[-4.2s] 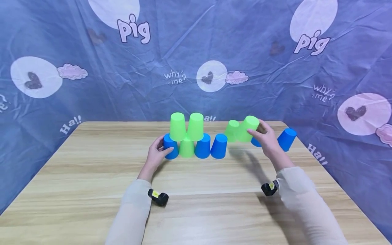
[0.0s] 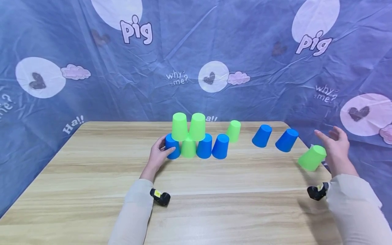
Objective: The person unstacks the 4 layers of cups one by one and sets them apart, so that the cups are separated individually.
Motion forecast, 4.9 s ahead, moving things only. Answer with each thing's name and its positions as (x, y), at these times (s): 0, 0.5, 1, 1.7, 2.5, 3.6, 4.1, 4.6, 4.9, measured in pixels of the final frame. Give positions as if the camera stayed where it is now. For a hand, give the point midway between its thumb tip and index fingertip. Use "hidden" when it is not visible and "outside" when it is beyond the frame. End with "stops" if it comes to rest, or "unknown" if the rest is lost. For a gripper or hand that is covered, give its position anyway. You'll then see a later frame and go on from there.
green plastic cup: (198, 127) (198, 127) (198, 127) (198, 127) (198, 127) (197, 127) (201, 124) (218, 119) (230, 119)
right hand: (333, 129) (319, 114) (289, 108) (252, 109) (221, 115) (202, 120) (208, 118) (225, 112) (237, 112)

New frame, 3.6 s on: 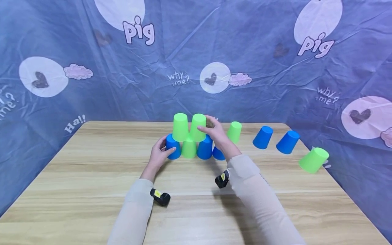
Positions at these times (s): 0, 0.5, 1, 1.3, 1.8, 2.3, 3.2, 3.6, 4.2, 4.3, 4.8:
green plastic cup: (198, 127) (202, 125) (219, 119) (230, 120) (250, 124) (258, 131) (280, 140) (283, 145) (286, 149) (286, 151) (284, 152)
right hand: (203, 121) (209, 119) (226, 113) (238, 113) (259, 119) (269, 124) (292, 135) (296, 138) (299, 144) (299, 144) (294, 146)

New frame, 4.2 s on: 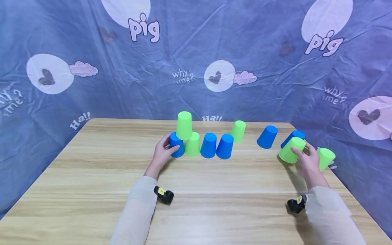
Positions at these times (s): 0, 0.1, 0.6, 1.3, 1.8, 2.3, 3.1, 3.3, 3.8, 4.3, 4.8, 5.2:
right hand: (305, 144) (304, 144) (299, 146) (301, 146) (308, 139) (306, 123) (273, 107) (262, 108) (240, 108) (220, 111) (203, 116) (196, 118)

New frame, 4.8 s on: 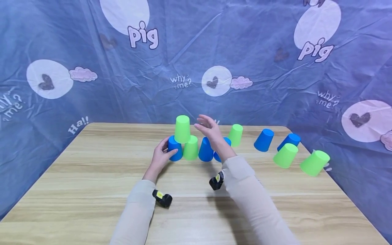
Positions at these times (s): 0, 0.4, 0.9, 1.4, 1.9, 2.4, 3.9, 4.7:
green plastic cup: (183, 129) (183, 129) (183, 129) (182, 129) (185, 128) (200, 122) (246, 125) (250, 140)
right hand: (201, 120) (194, 122) (188, 124) (187, 123) (191, 122) (206, 117) (254, 121) (258, 136)

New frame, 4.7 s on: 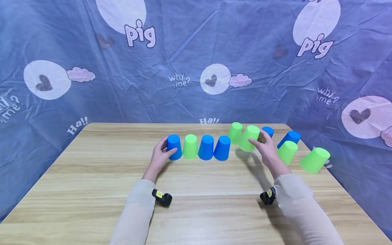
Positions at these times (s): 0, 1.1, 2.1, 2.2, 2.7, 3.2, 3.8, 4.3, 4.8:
green plastic cup: (249, 138) (251, 146) stops
right hand: (258, 133) (261, 141) (261, 141) (261, 140) (262, 126) (246, 123) (230, 135) stops

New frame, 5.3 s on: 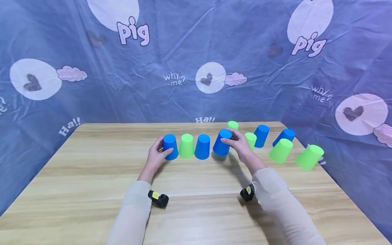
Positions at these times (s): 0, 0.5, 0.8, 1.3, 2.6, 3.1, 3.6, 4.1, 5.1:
blue plastic cup: (222, 143) (230, 145) (238, 148) (263, 157) (307, 169) (310, 172) stops
right hand: (228, 134) (235, 137) (244, 140) (270, 150) (319, 160) (324, 162) unknown

